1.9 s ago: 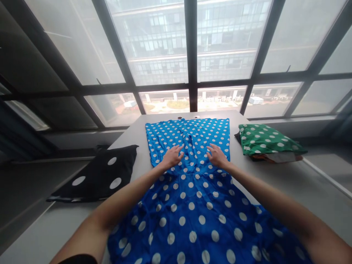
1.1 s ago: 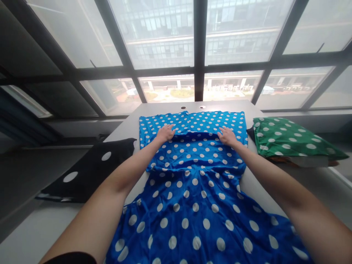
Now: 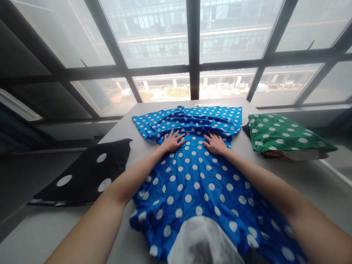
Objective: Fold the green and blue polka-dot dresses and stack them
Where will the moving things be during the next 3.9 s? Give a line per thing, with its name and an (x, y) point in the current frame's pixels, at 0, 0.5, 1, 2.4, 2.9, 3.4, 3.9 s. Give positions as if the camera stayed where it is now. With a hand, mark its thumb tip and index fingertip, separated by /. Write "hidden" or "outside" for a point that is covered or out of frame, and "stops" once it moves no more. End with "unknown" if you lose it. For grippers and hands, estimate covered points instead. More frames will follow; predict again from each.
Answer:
blue polka-dot dress: (194, 154) (192, 148) (196, 166) (195, 172) (198, 170) (197, 176) (197, 176)
left hand: (184, 141)/(184, 134) (186, 168)/(188, 157) (182, 206)/(187, 188) (92, 238)/(108, 229) (155, 239)/(161, 212) (160, 232)/(167, 207) (163, 243)/(172, 218)
right hand: (203, 142)/(204, 135) (208, 162)/(206, 152) (222, 199)/(218, 180) (263, 190)/(260, 175) (255, 210)/(247, 189) (262, 203)/(255, 185) (250, 214)/(242, 193)

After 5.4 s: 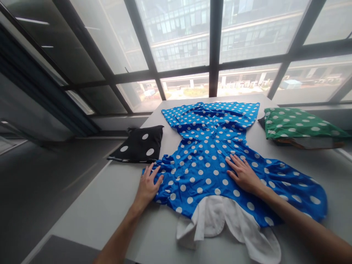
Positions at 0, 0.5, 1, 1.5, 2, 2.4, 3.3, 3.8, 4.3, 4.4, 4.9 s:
blue polka-dot dress: (211, 150) (211, 151) (210, 150) (211, 151) (210, 150) (212, 158) (211, 156) stops
left hand: (162, 175)/(160, 167) (145, 173)/(138, 170) (152, 174)/(153, 173) (149, 171)/(150, 167) (146, 178)/(150, 170) (148, 183)/(148, 172) (196, 140)/(193, 134) (196, 149)/(194, 142) (189, 164)/(190, 154) (194, 174)/(196, 161) (190, 173)/(190, 162)
right hand: (227, 170)/(224, 159) (228, 170)/(225, 160) (227, 170)/(225, 159) (227, 169)/(225, 159) (228, 172)/(226, 160) (229, 171)/(227, 162) (229, 137)/(231, 131) (229, 152)/(230, 143) (214, 164)/(212, 152) (206, 171)/(204, 159) (204, 174)/(203, 162)

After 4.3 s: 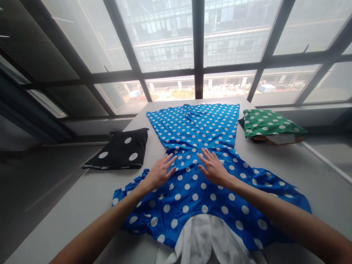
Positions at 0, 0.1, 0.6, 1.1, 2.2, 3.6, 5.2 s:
blue polka-dot dress: (198, 158) (198, 155) (197, 156) (201, 157) (216, 153) (227, 156) (225, 155)
left hand: (175, 168)/(177, 157) (180, 177)/(182, 164) (176, 177)/(176, 165) (128, 202)/(121, 192) (275, 170)/(283, 124) outside unknown
right hand: (199, 165)/(197, 154) (192, 173)/(190, 161) (190, 176)/(189, 164) (188, 176)/(183, 166) (265, 159)/(257, 146) (300, 212)/(293, 192) (284, 197)/(282, 188)

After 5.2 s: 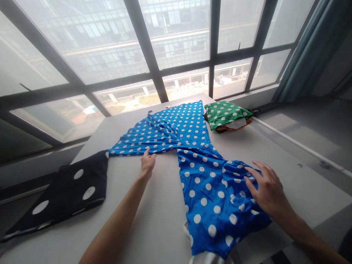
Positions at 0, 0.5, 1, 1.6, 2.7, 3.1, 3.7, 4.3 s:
right hand: (247, 176)/(245, 168) (231, 172)/(226, 165) (235, 170)/(230, 165) (227, 183)/(220, 170) (216, 156)/(219, 158) (222, 158)/(220, 154) (205, 190)/(201, 173) (240, 179)/(227, 169)

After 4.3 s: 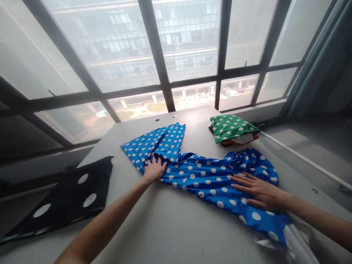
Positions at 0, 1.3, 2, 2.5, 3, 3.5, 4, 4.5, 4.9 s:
blue polka-dot dress: (201, 175) (212, 179) (209, 182) (209, 189) (208, 214) (208, 215) (197, 217) (194, 215) (198, 211)
left hand: (167, 162)/(160, 157) (132, 158)/(126, 157) (108, 171)/(108, 165) (83, 171)/(87, 167) (60, 258)/(71, 246) (113, 173)/(115, 172) (118, 162)/(118, 164) (108, 173)/(106, 171) (72, 238)/(57, 252)
right hand: (247, 200)/(233, 187) (259, 187)/(257, 173) (262, 193)/(255, 178) unknown

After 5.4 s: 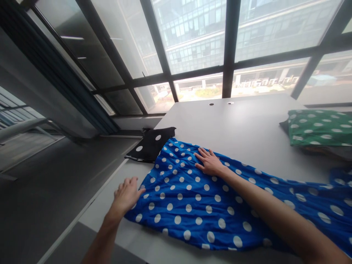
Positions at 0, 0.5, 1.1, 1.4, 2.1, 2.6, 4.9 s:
blue polka-dot dress: (247, 205) (254, 202) (246, 196) (247, 202) (249, 203) (230, 197) hidden
left hand: (146, 186)/(142, 181) (202, 160)/(202, 150) (197, 161)/(197, 151) (217, 174)/(220, 162) (231, 191)/(237, 175) (216, 190)/(221, 174) (310, 234)/(314, 210)
right hand: (195, 164)/(194, 153) (224, 175)/(223, 162) (317, 189)/(333, 174) (328, 196)/(338, 182) (329, 201)/(334, 187) (262, 195)/(265, 175) unknown

